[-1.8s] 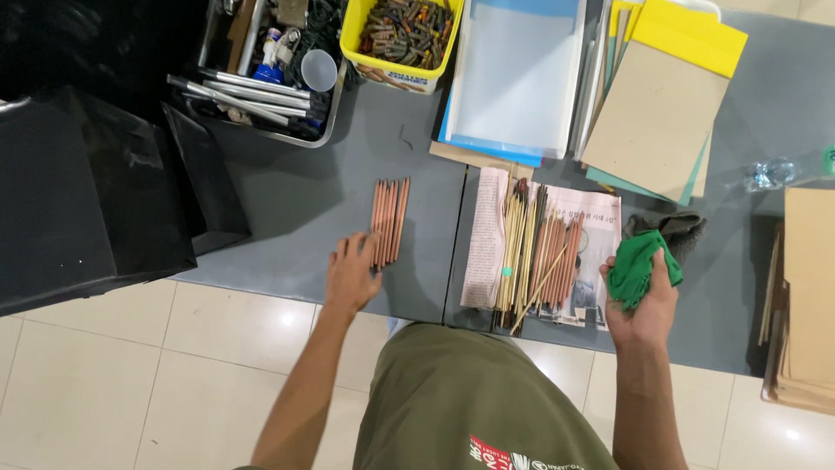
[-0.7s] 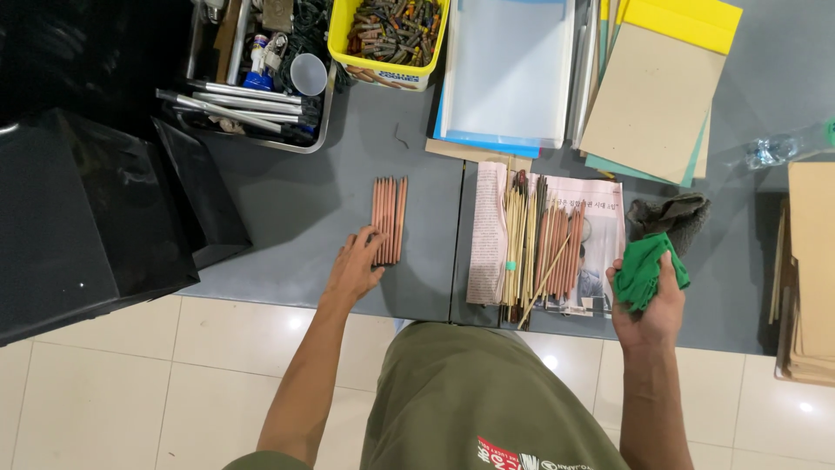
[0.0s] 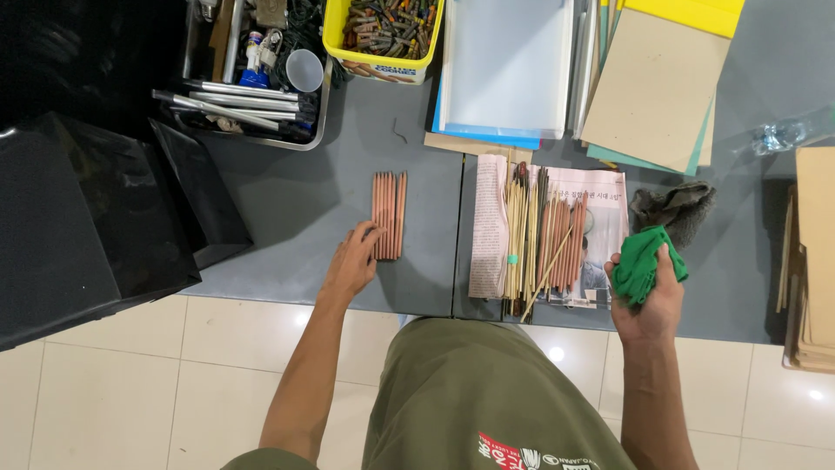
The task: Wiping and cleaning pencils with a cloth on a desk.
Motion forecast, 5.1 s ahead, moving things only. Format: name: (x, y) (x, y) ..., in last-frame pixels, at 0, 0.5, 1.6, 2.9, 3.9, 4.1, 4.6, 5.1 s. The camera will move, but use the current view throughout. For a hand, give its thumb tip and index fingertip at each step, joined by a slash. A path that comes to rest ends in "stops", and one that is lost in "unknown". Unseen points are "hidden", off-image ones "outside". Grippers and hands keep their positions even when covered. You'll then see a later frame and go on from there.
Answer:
green cloth: (645, 264) (644, 263) (644, 260) (680, 267) (655, 255) (614, 240) stops
row of brown pencils: (389, 215) (388, 214) (388, 211) (411, 218) stops
brown pencil: hidden hidden hidden hidden (575, 205) (633, 241) (596, 285) (575, 288)
left hand: (370, 262)/(382, 231) (384, 267)/(403, 235) (390, 262)/(403, 238) (479, 229)/(476, 216) (567, 213)/(550, 216) (599, 257)/(590, 252) (568, 312)/(559, 325) (554, 318)/(543, 318)
right hand: (666, 248)/(644, 244) (666, 248)/(642, 243) (666, 245)/(646, 241) (717, 267)/(681, 243) (686, 245)/(646, 226) (624, 240)/(605, 220) (637, 222)/(602, 214) (634, 217)/(605, 226)

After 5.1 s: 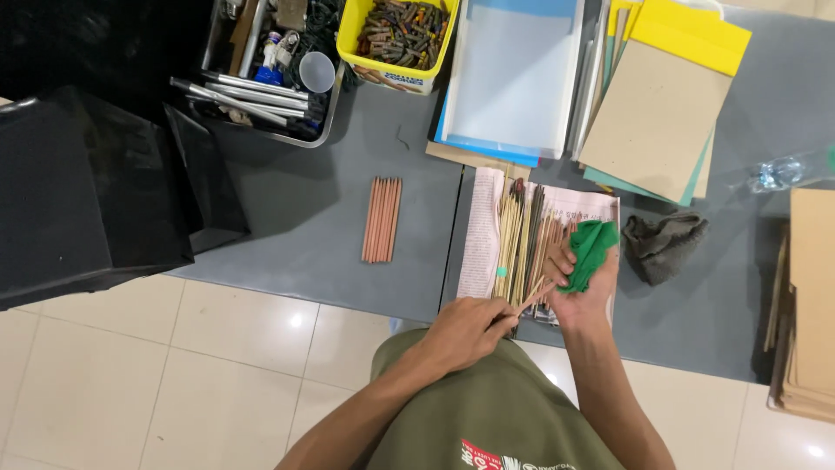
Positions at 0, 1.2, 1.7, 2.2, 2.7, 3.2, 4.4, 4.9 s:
green cloth: (590, 252) (521, 279) (478, 320) (516, 330) (553, 335) (616, 327) (618, 308) (597, 277)
brown pencil: (536, 295) (509, 275) (471, 265) (424, 231) (405, 230) stops
brown pencil: hidden hidden hidden hidden hidden hidden (571, 269) (563, 313)
left hand: (517, 325)/(508, 325) (478, 283)/(479, 281) (478, 276)/(480, 274) (429, 232)/(431, 234) (405, 229)/(394, 221) (486, 236)/(481, 227) (561, 291)/(560, 296) (546, 337)/(529, 352)
right hand: (608, 233)/(578, 239) (531, 246)/(517, 258) (467, 304)/(471, 312) (499, 313)/(512, 332) (543, 313)/(552, 338) (624, 311)/(602, 312) (636, 302)/(607, 288) (615, 244)/(588, 256)

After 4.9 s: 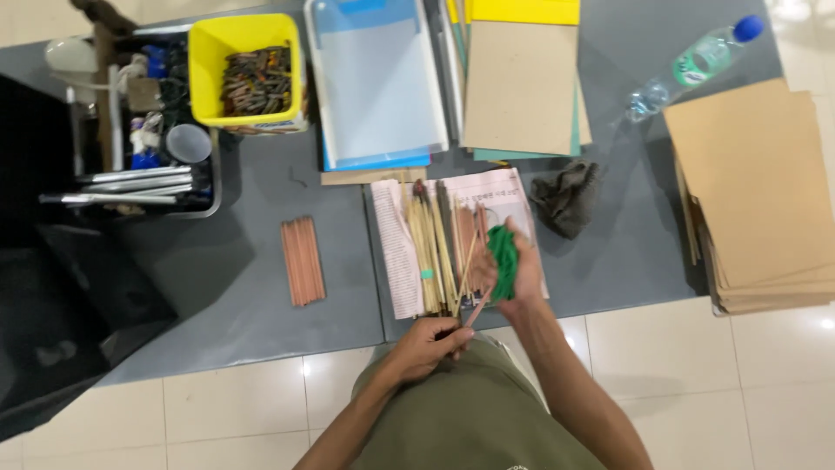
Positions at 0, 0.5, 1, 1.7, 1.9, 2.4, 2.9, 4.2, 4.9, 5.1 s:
green cloth: (502, 261) (457, 277) (452, 274) (413, 333) (417, 331) (418, 325) (425, 337) (607, 320) (647, 326) (658, 341)
brown pencil: (480, 304) (451, 304) (447, 306) (398, 290) (393, 274) (390, 262) (314, 248) (352, 265) stops
left hand: (470, 332)/(461, 350) (446, 326)/(441, 345) (436, 327)/(441, 341) (385, 287)/(386, 281) (387, 290)/(390, 282) (398, 284)/(409, 284) (319, 253)/(317, 254) (482, 180)/(489, 165) (517, 189)/(522, 176) (513, 187)/(517, 179)
right hand: (508, 226)/(489, 244) (470, 236)/(454, 253) (466, 230)/(447, 245) (390, 323)/(406, 321) (392, 322)/(408, 323) (403, 309)/(413, 307) (409, 319)/(428, 327) (603, 293)/(602, 314) (646, 300)/(642, 320) (657, 313)/(648, 328)

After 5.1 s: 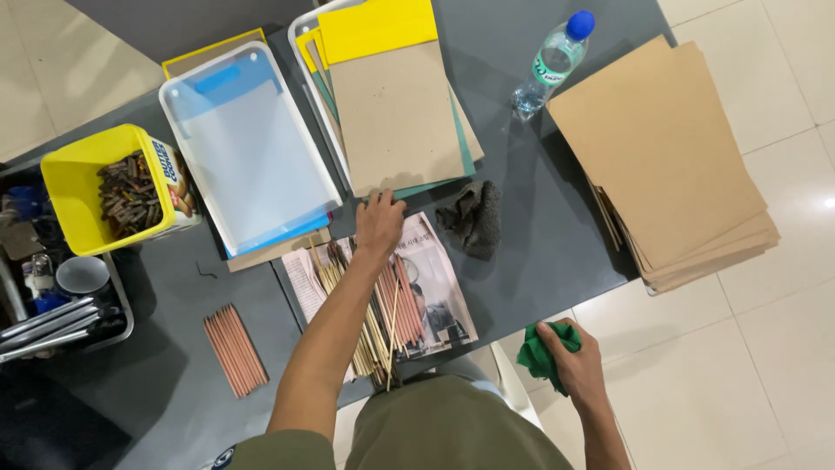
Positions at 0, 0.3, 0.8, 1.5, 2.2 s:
green cloth: (547, 352) (542, 352) (537, 359) (516, 352) (406, 370)
left hand: (399, 217)/(402, 208) (382, 217)/(388, 206) (370, 219)/(372, 219) (377, 213)/(381, 206) (107, 167)/(90, 160)
right hand: (539, 325)/(539, 340) (536, 325)/(535, 339) (532, 328)/(530, 341) (510, 320)/(509, 333) (397, 344)/(399, 347)

